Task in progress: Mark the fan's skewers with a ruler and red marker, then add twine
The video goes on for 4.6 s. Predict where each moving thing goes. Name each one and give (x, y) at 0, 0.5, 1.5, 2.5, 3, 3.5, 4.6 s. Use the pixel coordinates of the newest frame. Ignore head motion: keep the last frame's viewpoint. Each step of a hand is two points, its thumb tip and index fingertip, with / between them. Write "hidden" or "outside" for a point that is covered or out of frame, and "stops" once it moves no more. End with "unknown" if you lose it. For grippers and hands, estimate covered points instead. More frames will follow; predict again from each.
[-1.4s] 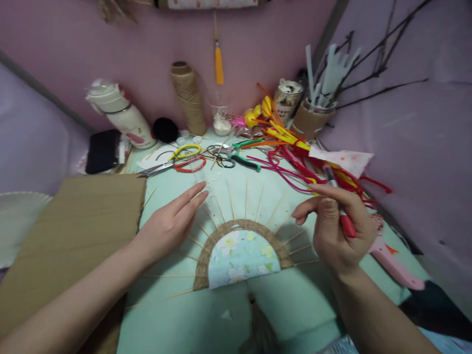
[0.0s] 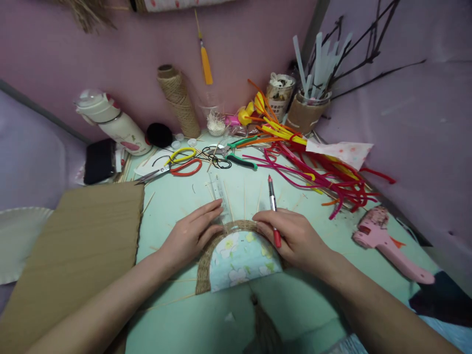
red marker pen: (274, 210) (265, 217) (264, 217) (272, 214) (285, 215) (281, 214) (279, 214)
left hand: (220, 229)/(225, 211) (220, 229)/(225, 213) (224, 236)/(229, 212) (246, 222)/(242, 199) (224, 198)/(222, 203) (220, 200)/(217, 202) (231, 206)/(224, 210)
right hand: (259, 225)/(253, 225) (254, 232)/(248, 232) (253, 233)/(247, 232) (257, 228)/(251, 227) (259, 236)/(255, 213) (261, 231)/(252, 221) (261, 231)/(251, 225)

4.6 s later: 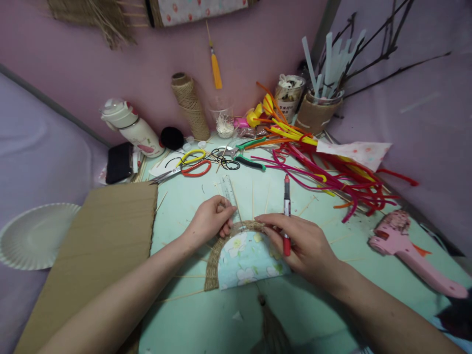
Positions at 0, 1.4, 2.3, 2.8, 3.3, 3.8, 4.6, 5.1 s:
red marker pen: (287, 214) (291, 196) (248, 219) (249, 217) (268, 201) (265, 201) (262, 203) (261, 203)
right hand: (269, 231)/(258, 225) (284, 196)/(265, 195) (244, 226)/(237, 218) (245, 223)/(237, 218) (261, 201)/(253, 200) (259, 200)/(252, 198) (257, 201)/(250, 201) (256, 200)/(249, 209)

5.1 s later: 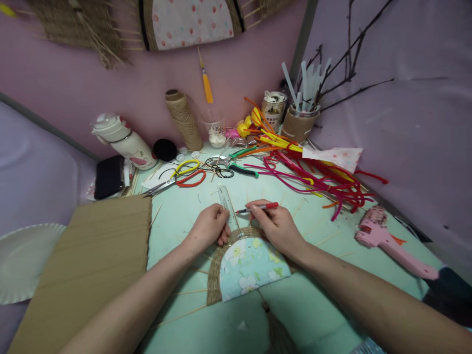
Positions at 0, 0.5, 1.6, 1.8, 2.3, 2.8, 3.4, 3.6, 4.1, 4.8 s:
clear plastic ruler: (227, 207) (227, 208) (227, 206) (227, 208) (227, 208) (227, 207) (212, 214) stops
red marker pen: (257, 208) (257, 208) (256, 209) (257, 209) (256, 210) (260, 207) (260, 213) (259, 214) (256, 219) (243, 247)
left hand: (231, 210)/(228, 219) (229, 211)/(228, 220) (230, 210)/(228, 220) (230, 211)/(228, 219) (231, 211)/(228, 219) (231, 210)/(228, 219) (217, 216)/(213, 226) (217, 218)/(215, 225) stops
right hand: (253, 206)/(247, 215) (252, 206)/(248, 218) (252, 207)/(250, 222) (252, 207)/(247, 216) (252, 207)/(248, 219) (255, 205)/(249, 216) (252, 216)/(246, 212) (251, 217)/(245, 214) (249, 223)/(243, 221) (242, 247)/(233, 249)

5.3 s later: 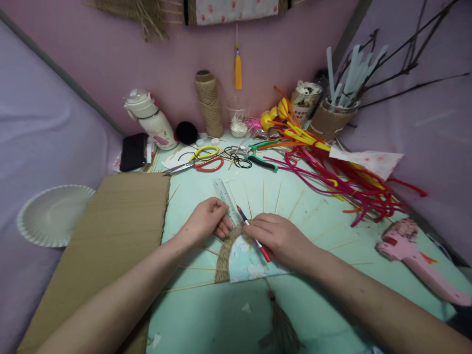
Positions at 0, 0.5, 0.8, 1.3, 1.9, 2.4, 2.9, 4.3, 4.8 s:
red marker pen: (253, 234) (255, 232) (264, 223) (263, 226) (262, 226) (261, 226) (261, 227) (269, 206) (265, 209)
right hand: (254, 233)/(244, 234) (255, 233)/(244, 233) (265, 227)/(252, 226) (265, 232)/(251, 230) (264, 232)/(251, 230) (263, 233)/(250, 231) (260, 233)/(249, 230) (266, 207)/(256, 203) (263, 209)/(253, 206)

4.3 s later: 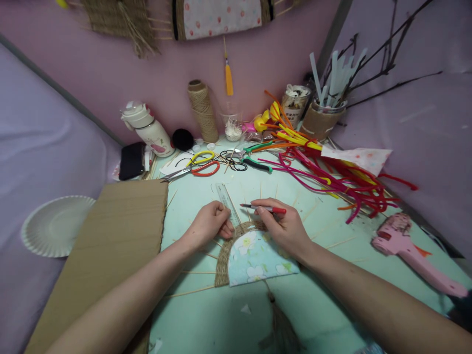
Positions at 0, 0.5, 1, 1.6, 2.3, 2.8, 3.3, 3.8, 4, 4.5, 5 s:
red marker pen: (263, 207) (260, 210) (261, 210) (261, 210) (257, 223) (259, 222) (258, 222) (258, 222) (259, 219) stops
right hand: (260, 209)/(250, 205) (257, 210)/(248, 208) (257, 209)/(249, 207) (258, 210)/(249, 207) (260, 233)/(248, 236) (261, 233)/(250, 236) (260, 233)/(250, 235) (259, 232)/(250, 234) (255, 228)/(247, 229) (254, 214)/(244, 216) (253, 216)/(243, 217)

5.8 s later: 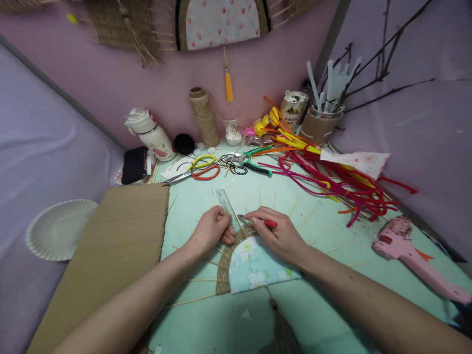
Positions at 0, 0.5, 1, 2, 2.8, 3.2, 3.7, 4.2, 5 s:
clear plastic ruler: (227, 209) (227, 209) (227, 209) (228, 210) (227, 210) (227, 209) (248, 207) (256, 202) (257, 202)
red marker pen: (257, 220) (258, 220) (257, 220) (258, 220) (258, 220) (273, 210) (321, 207) (308, 234) (290, 243)
left hand: (235, 213)/(229, 220) (235, 213)/(230, 219) (232, 214)/(230, 220) (233, 214)/(230, 220) (233, 213)/(230, 220) (234, 212)/(230, 219) (249, 201)/(244, 207) (259, 206)/(255, 210) (259, 206)/(256, 211)
right hand: (253, 219)/(244, 221) (253, 218)/(244, 220) (252, 219)/(243, 220) (253, 218)/(244, 219) (253, 218)/(244, 220) (269, 209)/(257, 208) (303, 206)/(295, 199) (296, 232)/(288, 229) (281, 241)/(272, 234)

